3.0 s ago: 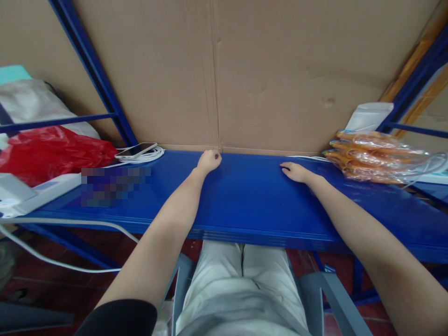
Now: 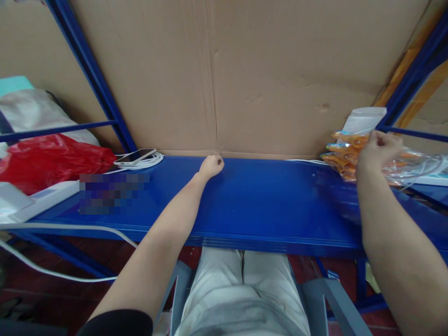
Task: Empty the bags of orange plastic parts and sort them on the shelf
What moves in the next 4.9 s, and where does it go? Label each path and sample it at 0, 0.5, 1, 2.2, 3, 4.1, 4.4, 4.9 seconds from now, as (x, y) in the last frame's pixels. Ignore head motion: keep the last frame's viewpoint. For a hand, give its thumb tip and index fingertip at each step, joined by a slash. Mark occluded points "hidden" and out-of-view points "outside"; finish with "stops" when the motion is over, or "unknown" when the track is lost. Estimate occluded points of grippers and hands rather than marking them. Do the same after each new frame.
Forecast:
clear plastic parts bag with colorful header: (359, 144) (302, 172) (271, 184) (254, 174) (256, 172) (252, 174) (254, 174) (257, 169)
left hand: (221, 162)/(223, 165) (246, 168)/(245, 168) (259, 176)/(255, 174) (254, 181)/(260, 170) (258, 181)/(260, 172) (228, 171)/(231, 163) (232, 172)/(235, 169) (228, 171)/(234, 164)
right hand: (371, 135)/(367, 131) (331, 130)/(327, 130) (286, 152)/(291, 156) (282, 168)/(278, 174) (283, 165)/(281, 168) (257, 172)/(255, 166) (251, 185)/(242, 177) (285, 179)/(271, 166)

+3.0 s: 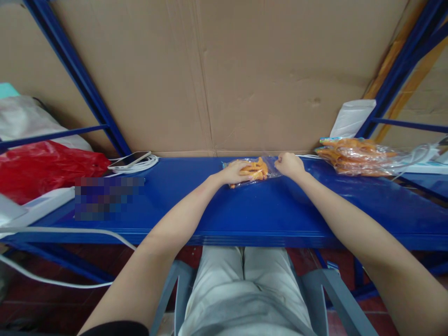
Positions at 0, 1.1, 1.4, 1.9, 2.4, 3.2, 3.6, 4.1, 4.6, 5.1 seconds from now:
clear plastic parts bag with colorful header: (252, 170) (248, 172) (250, 172) (253, 166) (254, 167) (258, 145) (264, 139) (267, 136) (269, 134) (271, 139)
left hand: (254, 178)/(256, 169) (225, 170)/(227, 162) (228, 171)/(231, 168) (225, 170)/(230, 163) (230, 164)/(231, 166) (240, 137)/(239, 138) (245, 129)/(245, 130) (246, 124)/(247, 122) (255, 135)/(258, 136) (258, 136)/(260, 137)
right hand: (278, 162)/(276, 164) (253, 169)/(251, 164) (247, 183)/(239, 176) (281, 175)/(266, 163) (264, 186)/(258, 174) (279, 133)/(280, 136) (283, 122)/(284, 121) (280, 106)/(278, 108) (280, 105)/(278, 104) (276, 134)/(289, 119)

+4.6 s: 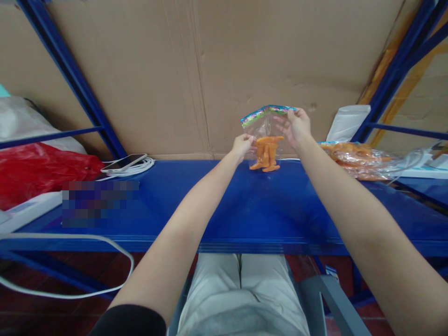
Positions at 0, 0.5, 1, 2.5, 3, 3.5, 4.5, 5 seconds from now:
clear plastic parts bag with colorful header: (266, 137) (268, 142) (271, 143) (222, 127) (208, 170) (205, 174) (179, 169) (179, 169)
left hand: (253, 138)/(255, 139) (255, 140)/(258, 140) (261, 138)/(262, 141) (207, 122)/(206, 123) (186, 171)/(190, 171) (209, 171)/(209, 165) (175, 174)/(173, 172) unknown
right hand: (277, 109)/(275, 108) (273, 138)/(286, 122) (273, 141)/(279, 134) (262, 168)/(264, 170) (271, 165)/(263, 163) (246, 176)/(242, 166) (253, 176)/(243, 171) (254, 176)/(244, 171)

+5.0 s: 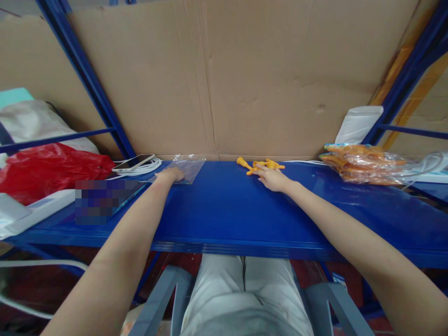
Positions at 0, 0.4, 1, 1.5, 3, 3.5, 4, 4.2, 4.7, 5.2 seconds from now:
clear plastic parts bag with colorful header: (185, 169) (185, 169) (177, 160) (168, 152) (169, 162) stops
clear plastic parts bag with colorful header: (363, 157) (363, 157) (363, 157) (363, 157) (363, 157) (363, 157) (362, 155) (362, 145) (331, 118) (264, 156)
right hand: (259, 178)/(249, 173) (258, 178)/(249, 171) (259, 179)/(248, 171) (258, 180)/(247, 170) (254, 176)/(250, 165) (314, 146)/(323, 131) (354, 160)/(358, 158) (368, 153)/(367, 145) (359, 122)/(351, 115) (289, 143)/(279, 141)

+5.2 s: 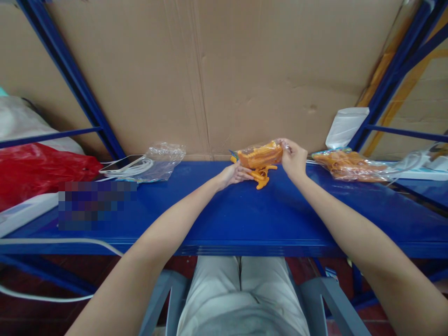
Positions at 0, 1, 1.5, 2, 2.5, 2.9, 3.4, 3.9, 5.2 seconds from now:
clear plastic parts bag with colorful header: (259, 156) (220, 170) (223, 171) (231, 172) (225, 175) (224, 175) (225, 175) (226, 175) (229, 178)
bunch of orange plastic parts: (260, 175) (260, 175) (264, 168) (273, 169) stops
left hand: (241, 157)/(252, 172) (212, 161)/(216, 161) unknown
right hand: (283, 143)/(273, 141) (246, 182)/(237, 165) (252, 175)/(244, 165) (268, 174)/(265, 168) (241, 186)/(235, 178) (244, 183)/(243, 184) (254, 172)/(252, 172) (256, 168)/(259, 172) (258, 174)/(260, 177)

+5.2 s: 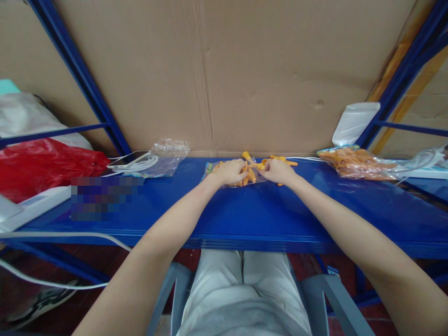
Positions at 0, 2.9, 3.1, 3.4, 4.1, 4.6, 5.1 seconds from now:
clear plastic parts bag with colorful header: (233, 174) (227, 180) (233, 176) (233, 175) (234, 176) (234, 165) (243, 147)
right hand: (262, 171)/(263, 173) (242, 179)/(239, 179) (258, 169)/(255, 172) (263, 181)/(257, 176) (247, 199)/(247, 193) (253, 163)/(250, 165) (257, 128)/(258, 129)

